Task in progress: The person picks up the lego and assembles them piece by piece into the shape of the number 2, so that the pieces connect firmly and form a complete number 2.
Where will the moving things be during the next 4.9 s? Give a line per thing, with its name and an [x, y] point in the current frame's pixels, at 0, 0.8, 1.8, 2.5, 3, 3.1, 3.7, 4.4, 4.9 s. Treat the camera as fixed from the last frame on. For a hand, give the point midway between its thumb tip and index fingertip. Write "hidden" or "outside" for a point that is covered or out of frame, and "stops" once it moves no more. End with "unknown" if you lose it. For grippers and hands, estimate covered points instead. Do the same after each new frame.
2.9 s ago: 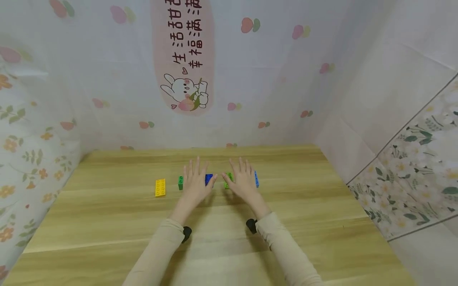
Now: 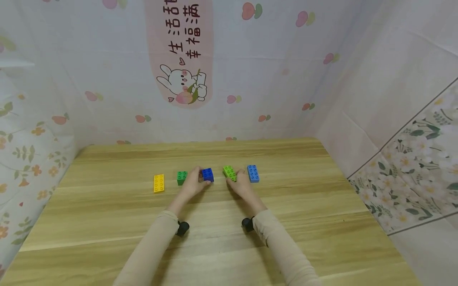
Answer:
lime green flat lego plate: [230, 173] [221, 178] [219, 185] stops
left hand: [209, 176] [204, 171] [206, 177] [214, 179] [214, 181] stops
right hand: [233, 177] [226, 180] [224, 186] stops

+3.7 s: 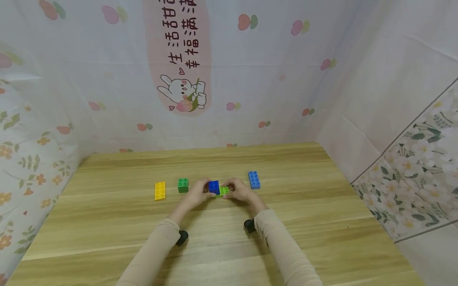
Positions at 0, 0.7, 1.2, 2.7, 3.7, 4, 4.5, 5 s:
yellow flat lego plate: [160, 190] [160, 190] [160, 190] [160, 190] [160, 188] [160, 188] [162, 180] [189, 169]
left hand: [216, 189] [216, 189] [217, 189] [170, 183] [161, 196] [159, 196] [162, 188] [188, 174]

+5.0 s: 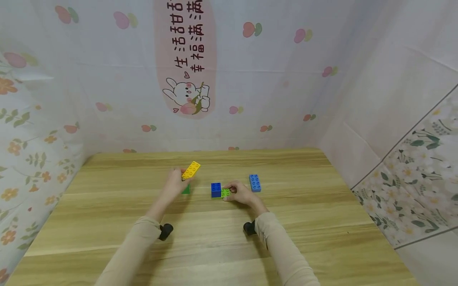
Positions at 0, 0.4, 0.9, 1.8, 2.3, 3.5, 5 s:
yellow flat lego plate: [191, 170] [214, 176] [220, 182] stops
left hand: [190, 176] [213, 181] [219, 185] [220, 187] [220, 187] [217, 187] [189, 185]

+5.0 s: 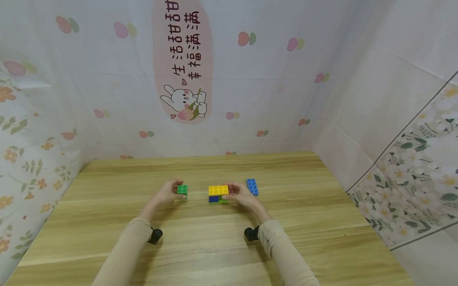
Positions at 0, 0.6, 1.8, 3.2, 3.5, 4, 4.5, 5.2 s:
green square lego brick: [182, 191] [181, 190] [209, 178] [222, 184] stops
left hand: [186, 190] [186, 193] [213, 179] [227, 187] [228, 187] [227, 189] [222, 191] [216, 193]

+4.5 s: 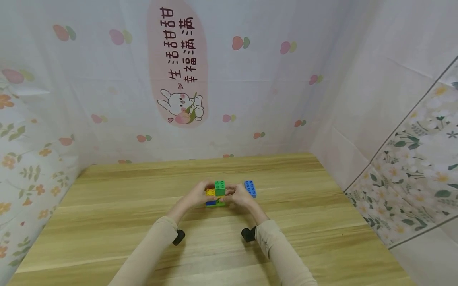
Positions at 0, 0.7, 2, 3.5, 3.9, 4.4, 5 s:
light blue long lego brick: [250, 188] [250, 188] [249, 186] [234, 175] [226, 174] [219, 178] [215, 181]
right hand: [222, 195] [224, 193] [252, 190] [236, 177] [229, 177] [222, 180] [218, 182]

